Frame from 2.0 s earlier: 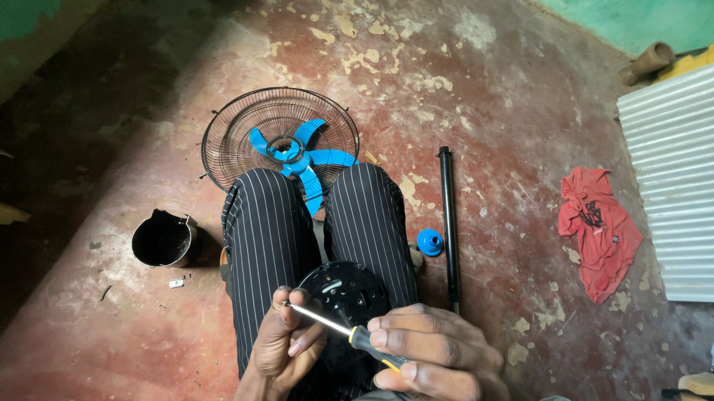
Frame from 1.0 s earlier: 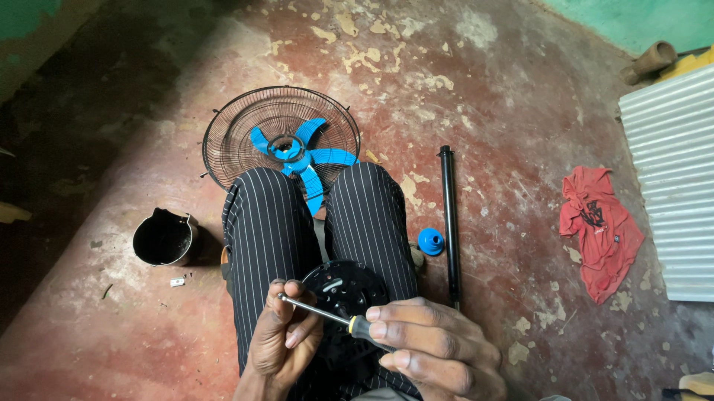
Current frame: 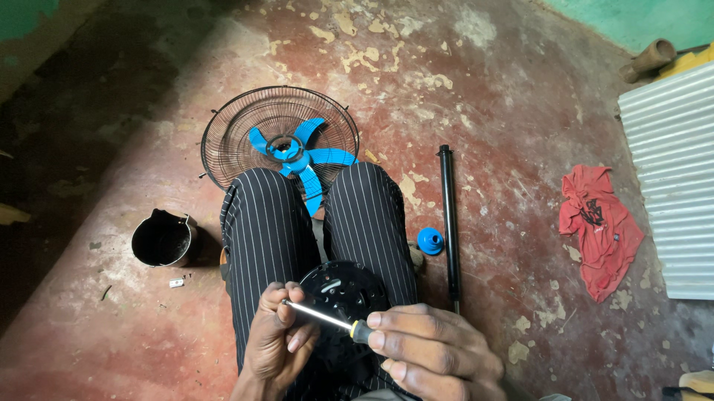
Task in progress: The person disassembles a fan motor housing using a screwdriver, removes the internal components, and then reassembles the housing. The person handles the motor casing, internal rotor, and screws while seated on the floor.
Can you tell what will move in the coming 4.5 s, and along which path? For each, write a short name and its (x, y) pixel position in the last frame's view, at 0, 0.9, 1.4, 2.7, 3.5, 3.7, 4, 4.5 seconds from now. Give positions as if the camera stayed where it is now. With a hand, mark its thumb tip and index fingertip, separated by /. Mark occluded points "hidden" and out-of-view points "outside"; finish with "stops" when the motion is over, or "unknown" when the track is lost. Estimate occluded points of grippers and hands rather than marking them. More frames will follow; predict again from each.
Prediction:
grey and yellow screwdriver: (359, 331) (372, 312) (376, 312) (420, 317) (398, 315) (397, 315) (392, 319) (391, 326)
fan motor with black round plate: (343, 306) (343, 306) (343, 306) (343, 306) (343, 306) (343, 306) (343, 306) (329, 318)
small silver screw: (283, 301) (292, 297) (298, 299) (361, 307) (354, 305) stops
left hand: (284, 304)/(283, 295) (288, 301)/(291, 288) (295, 301)/(296, 292) (252, 286)/(266, 300) (271, 290)/(274, 296) (271, 291)/(275, 297) (278, 288)/(281, 294) (310, 281)/(297, 281)
right hand: (383, 360)/(407, 364) (398, 331)/(413, 325) (402, 326)/(417, 319) (446, 332)/(454, 321) (416, 329)/(419, 323) (416, 330)/(417, 324) (403, 336)/(409, 329) (384, 338)/(399, 322)

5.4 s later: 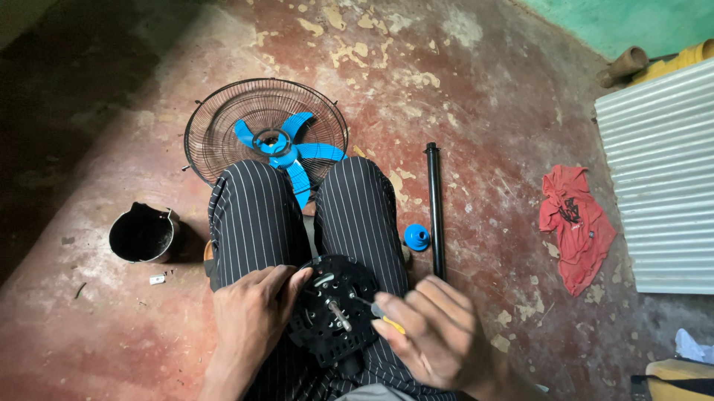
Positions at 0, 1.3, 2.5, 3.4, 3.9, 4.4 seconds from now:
grey and yellow screwdriver: (379, 311) (372, 313) (376, 310) (375, 308) (419, 294) (408, 295)
left hand: (305, 272)/(288, 275) (303, 273)/(291, 276) (306, 272)/(285, 285) (305, 270)/(283, 286) (264, 267)/(280, 267) (266, 287)/(271, 270)
right hand: (377, 329)/(380, 292) (370, 336)/(369, 318) (371, 322)/(379, 312) (375, 312)/(383, 300) (431, 303)/(463, 283) (428, 303)/(455, 278)

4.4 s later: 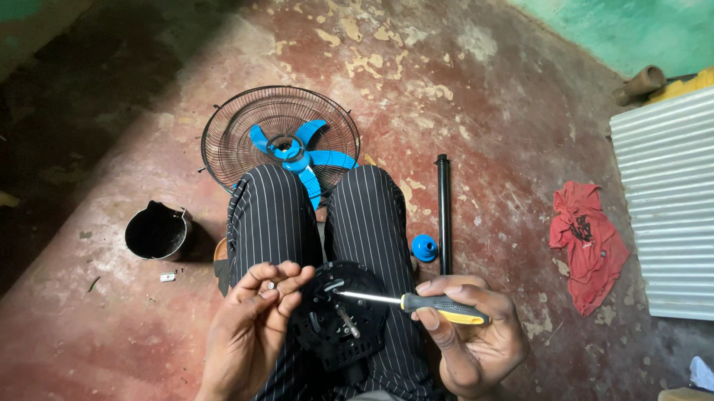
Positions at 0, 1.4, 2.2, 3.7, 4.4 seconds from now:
grey and yellow screwdriver: (409, 302) (390, 337) (386, 332) (379, 334) (389, 332)
small silver screw: (270, 285) (311, 328) (319, 315) (318, 301) (318, 316)
left hand: (270, 289)/(276, 273) (311, 332)/(303, 319) (314, 318)/(291, 278) (323, 321)/(308, 288) (308, 317)/(296, 284)
right hand: (430, 311)/(457, 287) (406, 359)/(438, 328) (398, 355)/(420, 328) (382, 354)/(403, 354) (403, 356)/(426, 332)

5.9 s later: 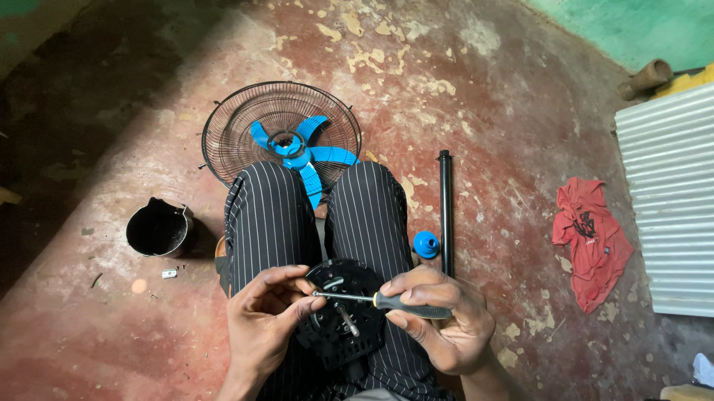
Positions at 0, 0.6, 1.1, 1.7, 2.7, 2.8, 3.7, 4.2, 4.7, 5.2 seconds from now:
grey and yellow screwdriver: (382, 300) (367, 334) (352, 338) (345, 339) (344, 340) (343, 341) (341, 337) (342, 342) (345, 338) (346, 334)
fan motor with black round plate: (340, 311) (340, 311) (339, 310) (338, 310) (336, 309) (336, 309) (333, 310) (330, 312) (331, 313) (324, 314)
small silver screw: (316, 294) (324, 316) (320, 318) (318, 317) hidden hidden hidden (316, 316) (317, 319) (311, 321)
left hand: (314, 300)/(305, 269) (287, 279)/(286, 266) (304, 289)/(296, 285) (305, 289)/(293, 289) (317, 330)/(318, 315) (315, 331)/(318, 315) (312, 328)/(322, 303) (315, 322)/(311, 274) (314, 323)/(306, 269) (252, 279)/(246, 245)
right hand: (395, 316)/(407, 298) (373, 348)/(381, 337) (353, 352)/(360, 345) (345, 358)/(351, 353) (361, 373)/(356, 363) (363, 370)/(357, 363) (328, 357)/(331, 344) (337, 373)/(345, 344) (329, 374)/(341, 344) (340, 370)/(323, 335)

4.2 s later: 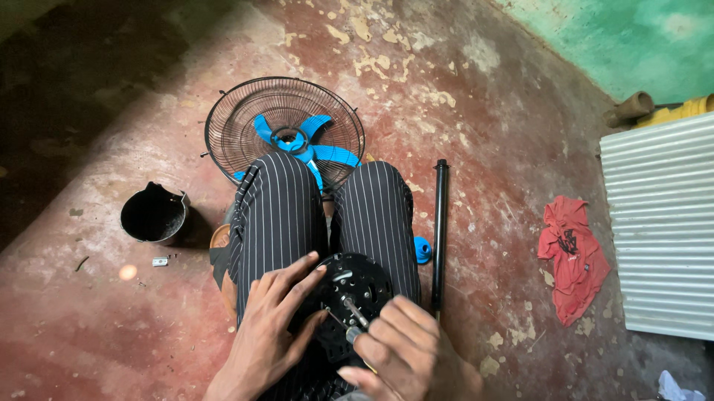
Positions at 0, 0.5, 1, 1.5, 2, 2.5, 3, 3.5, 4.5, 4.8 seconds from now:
grey and yellow screwdriver: (354, 334) (357, 331) (365, 325) (355, 333) (350, 338) (349, 328) (342, 346) (350, 333) (343, 354) (379, 372)
left hand: (322, 316)/(322, 267) (320, 317)/(317, 262) (262, 269)/(258, 234) (294, 296)/(300, 270) (293, 303)/(309, 270) (288, 298)/(302, 272) (309, 292)/(313, 256) (316, 281)/(313, 262) stops
right hand: (347, 365)/(359, 336) (338, 366)/(354, 336) (358, 360)/(345, 324) (340, 373)/(330, 331) (344, 362)/(324, 339) (334, 369)/(334, 329) (344, 367)/(328, 351) (344, 357)/(349, 344) (324, 361)/(339, 361) (412, 383)/(407, 364)

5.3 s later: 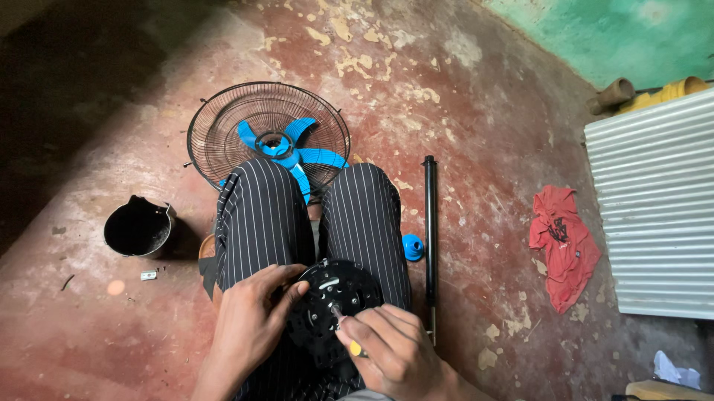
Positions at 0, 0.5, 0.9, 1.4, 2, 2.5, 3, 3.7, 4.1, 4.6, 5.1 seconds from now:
grey and yellow screwdriver: (353, 344) (353, 341) (356, 341) (357, 347) (363, 351) (364, 345) (447, 324) (478, 264) (452, 230) (432, 226) (416, 233)
fan motor with black round plate: (336, 309) (335, 309) (336, 309) (335, 307) (334, 310) (336, 312) (372, 316) (371, 284) (369, 258) (347, 248) (328, 242)
left hand: (304, 283)/(300, 269) (304, 285)/(301, 266) (307, 283)/(302, 267) (306, 282)/(301, 267) (306, 287)/(298, 269) (306, 288)/(301, 270) (326, 283)/(338, 268) (352, 336)/(349, 253) (362, 303)/(336, 237) (353, 278)/(312, 217) (326, 268)/(317, 234)
right hand: (338, 336)/(341, 322) (338, 331)/(354, 332) (332, 344)/(358, 330) (347, 336)/(355, 329) (339, 356)/(354, 327) (342, 335)/(352, 321) (412, 304)/(413, 298) (478, 243)/(468, 243) (450, 213)/(429, 219) (425, 210)/(410, 215) (399, 220)/(397, 214)

